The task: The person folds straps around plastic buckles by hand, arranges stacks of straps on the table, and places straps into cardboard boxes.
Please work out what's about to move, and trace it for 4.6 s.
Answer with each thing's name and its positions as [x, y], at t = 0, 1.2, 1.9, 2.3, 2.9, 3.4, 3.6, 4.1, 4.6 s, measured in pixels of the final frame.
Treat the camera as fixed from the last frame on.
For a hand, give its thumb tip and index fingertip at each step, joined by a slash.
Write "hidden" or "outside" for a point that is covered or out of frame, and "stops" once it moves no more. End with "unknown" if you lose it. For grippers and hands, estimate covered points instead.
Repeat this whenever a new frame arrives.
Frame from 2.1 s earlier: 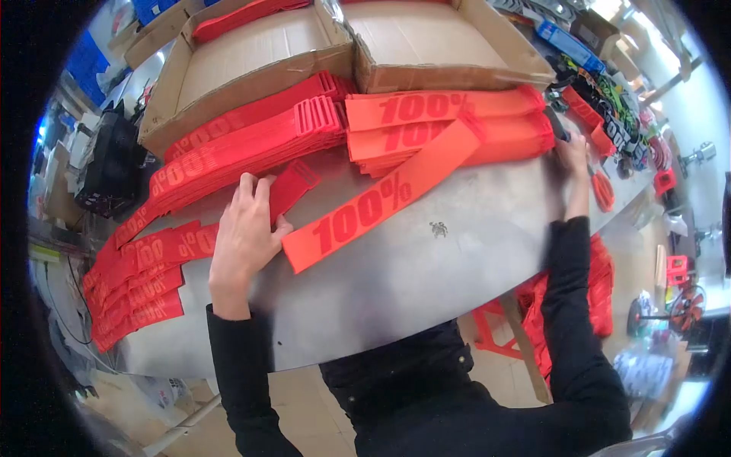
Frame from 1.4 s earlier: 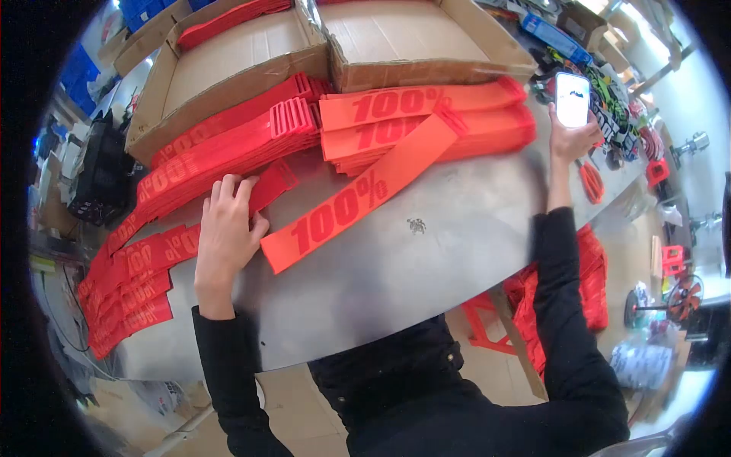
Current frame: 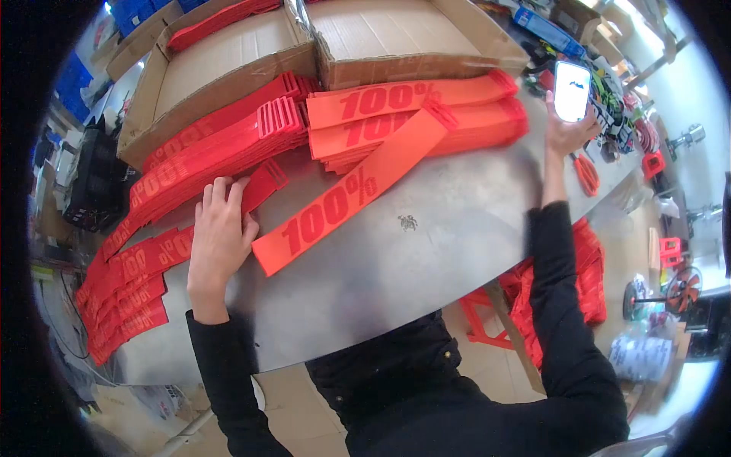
smartphone: [571, 91] [572, 91] [573, 92] [572, 91] [547, 104] [537, 124] stops
red 100% strap with buckle: [177, 246] [180, 245] [181, 245] [181, 246] [182, 249] [188, 256] [186, 255] [188, 248] [195, 245]
orange 100% strap with buckle: [358, 189] [358, 189] [358, 189] [358, 189] [358, 189] [358, 189] [358, 189] [369, 222] [378, 230]
right hand: [548, 95]/[586, 105] [550, 95]/[588, 105] [551, 95]/[587, 104] [550, 95]/[587, 104] [539, 109]/[569, 114] [543, 91]/[562, 92] [363, 170]/[358, 149] [306, 224]/[296, 205] [320, 192]/[314, 206]

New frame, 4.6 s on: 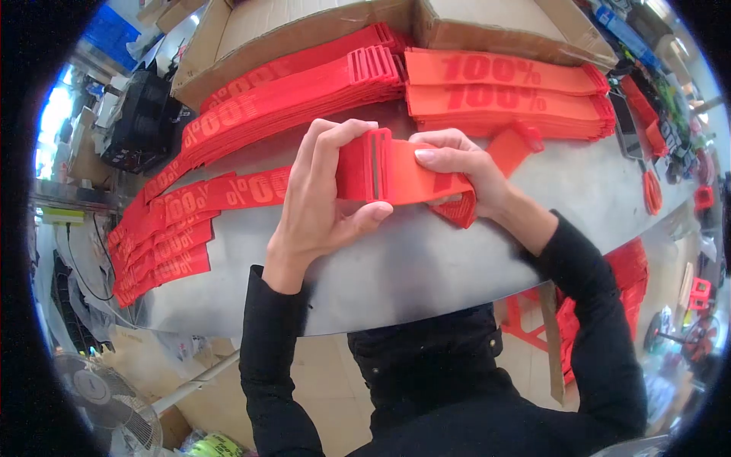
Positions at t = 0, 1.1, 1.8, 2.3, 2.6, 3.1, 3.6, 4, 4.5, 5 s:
red 100% strap with buckle: [258, 189] [271, 185] [382, 154] [363, 151] [356, 151] [392, 165] [411, 207] [410, 207] [423, 199] [415, 131]
orange 100% strap with buckle: [455, 200] [487, 180] [359, 189] hidden hidden hidden [270, 213] [270, 212] [281, 214] [277, 216]
left hand: [404, 215]/[363, 122] [396, 191]/[390, 129] [362, 173]/[338, 140] [341, 160]/[321, 146] [339, 161]/[317, 148] [372, 170]/[363, 160] [364, 177]/[365, 171] [365, 180]/[369, 169] [382, 190]/[390, 186] [351, 173]/[346, 158]
right hand: [415, 148]/[405, 162] [401, 177]/[387, 162] [520, 102]/[486, 84] [529, 100]/[496, 81] [534, 98]/[501, 83] [515, 79]/[488, 58] [408, 185]/[403, 183] [415, 182]/[405, 182] [410, 176]/[407, 165] [545, 63]/[530, 44]

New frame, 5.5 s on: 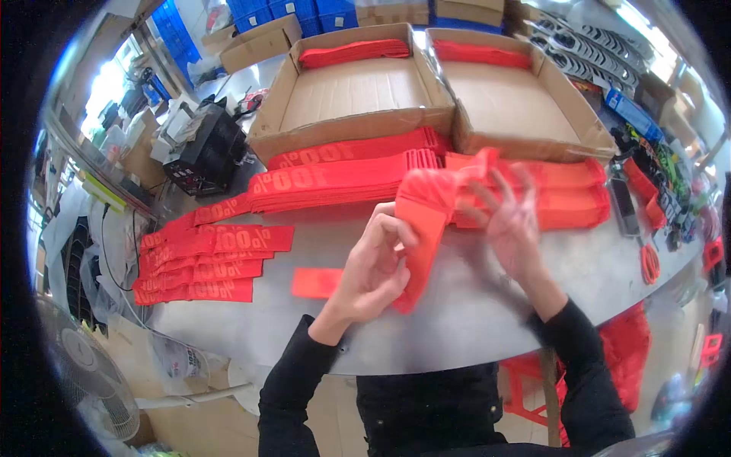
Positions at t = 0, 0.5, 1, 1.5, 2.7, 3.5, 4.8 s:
red 100% strap with buckle: [432, 186] [425, 239] [468, 247] [459, 264] [453, 292] [413, 255] [310, 267]
orange 100% strap with buckle: [418, 254] [330, 210] [325, 249] [349, 244] [369, 251] [417, 250] [457, 284]
left hand: [410, 270]/[413, 242] [322, 214]/[308, 182] [406, 254]/[412, 225] [444, 284]/[428, 225] [458, 308]/[444, 234] [434, 270]/[423, 219] [401, 256]/[416, 240]
right hand: [507, 208]/[510, 165] [485, 261]/[457, 228] [510, 209]/[494, 199] [471, 224]/[462, 226] [459, 255]/[451, 256] [496, 228]/[471, 222] [451, 261]/[447, 271]

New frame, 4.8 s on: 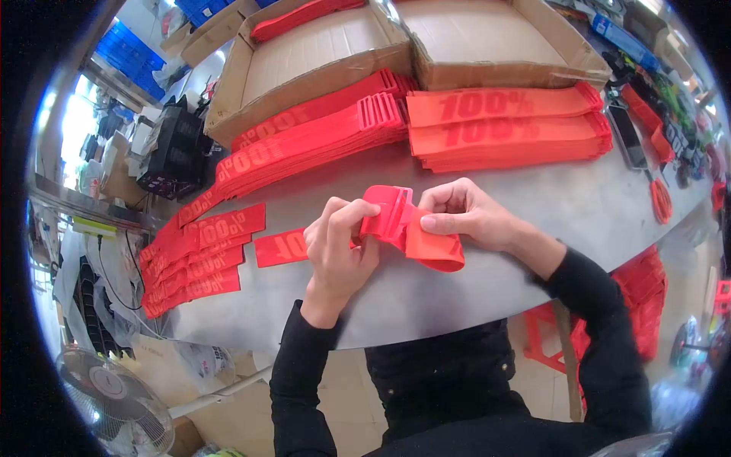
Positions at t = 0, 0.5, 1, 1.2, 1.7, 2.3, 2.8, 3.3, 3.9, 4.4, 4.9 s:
red 100% strap with buckle: [295, 246] [299, 242] [302, 245] [313, 244] [354, 181] [217, 238] stops
orange 100% strap with buckle: [434, 244] [436, 237] [427, 230] [433, 232] [491, 135] hidden hidden hidden hidden hidden hidden
red 100% strap with buckle: hidden hidden hidden hidden hidden hidden [275, 161] [274, 149] [269, 182] [297, 213] [301, 207]
orange 100% strap with buckle: hidden hidden hidden hidden hidden hidden [499, 103] [491, 106] [485, 122] [452, 163] [450, 191]
left hand: [368, 220]/[372, 203] [384, 228]/[386, 211] [394, 233]/[400, 207] [395, 233]/[407, 212] [283, 225]/[275, 207] [154, 306]/[136, 290] [320, 162]/[296, 134] [334, 136]/[321, 115] [349, 167]/[332, 161] [386, 176]/[364, 152] [422, 218]/[381, 152]
right hand: [422, 218]/[422, 229] [429, 204]/[422, 212] [430, 196]/[413, 198] [434, 201]/[422, 201] [589, 109]/[582, 93] [431, 130]/[413, 124] [472, 118]/[481, 97] [470, 117]/[473, 89] [501, 134]/[495, 115] [454, 146]/[432, 143] [438, 164]/[419, 158]

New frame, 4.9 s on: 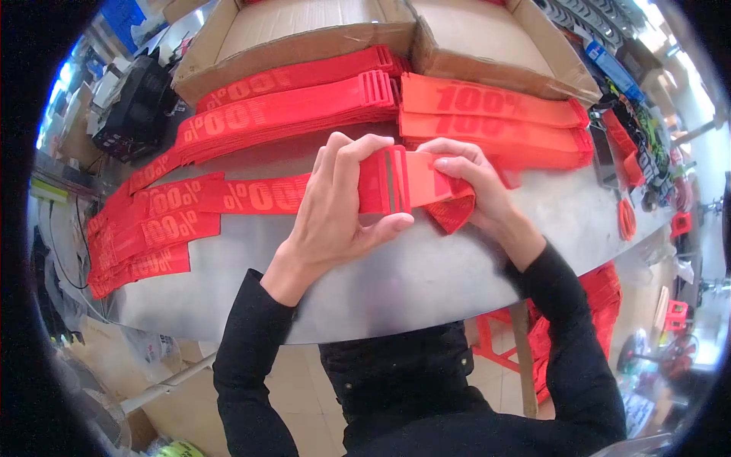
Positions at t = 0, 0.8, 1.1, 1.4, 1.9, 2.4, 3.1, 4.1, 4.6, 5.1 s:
red 100% strap with buckle: [268, 195] [267, 200] [269, 199] [279, 187] [383, 169] [368, 167] [414, 191] [419, 216] [417, 202] [431, 189]
orange 100% strap with buckle: [448, 194] [447, 205] [442, 205] [483, 187] [388, 201] [379, 201] [364, 201] [264, 218] stops
left hand: [417, 223]/[377, 137] [418, 225]/[391, 146] [419, 219]/[398, 140] [402, 211]/[410, 139] [360, 178]/[349, 149] [352, 169]/[335, 144] [369, 187]/[372, 176] [369, 179]/[363, 195] [379, 196]/[376, 204] [375, 195]/[376, 197]
right hand: [438, 161]/[416, 151] [429, 171]/[410, 162] [429, 170]/[411, 162] [410, 194]/[399, 184] [526, 142]/[485, 112] [537, 142]/[499, 112] [497, 149]/[474, 152] [426, 196]/[420, 205] [425, 185]/[415, 185] [483, 174]/[471, 168]

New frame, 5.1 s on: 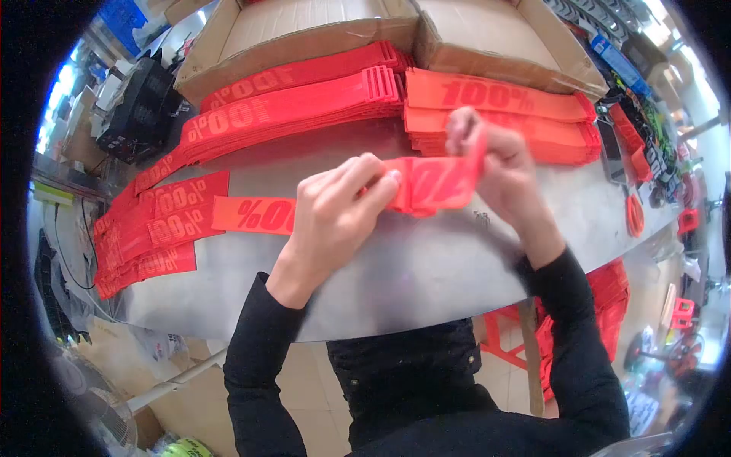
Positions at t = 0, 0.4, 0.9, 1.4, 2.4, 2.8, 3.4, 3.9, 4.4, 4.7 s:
red 100% strap with buckle: [434, 183] [444, 150] [385, 88] [405, 166] [452, 208] [459, 215] [433, 190] [415, 180] [384, 170] [377, 164]
orange 100% strap with buckle: [272, 215] [269, 218] [400, 190] [277, 137] [304, 208] [304, 206] [297, 205] [290, 202] [401, 158] [415, 145]
left hand: [379, 189]/[380, 191] [367, 171]/[360, 167] [380, 206]/[376, 174] [259, 136]/[239, 104] [433, 243]/[403, 159] [435, 237]/[406, 157] [421, 218]/[409, 158] [410, 207]/[405, 157] [396, 188]/[371, 138] [390, 181]/[359, 135]
right hand: [486, 167]/[474, 161] [565, 111]/[545, 113] [514, 136]/[490, 81] [496, 184]/[447, 130] [453, 167]/[438, 159] [451, 185]/[431, 181] [438, 191]/[447, 185] [419, 201]/[431, 195] [497, 130]/[505, 137] [547, 109]/[547, 120]

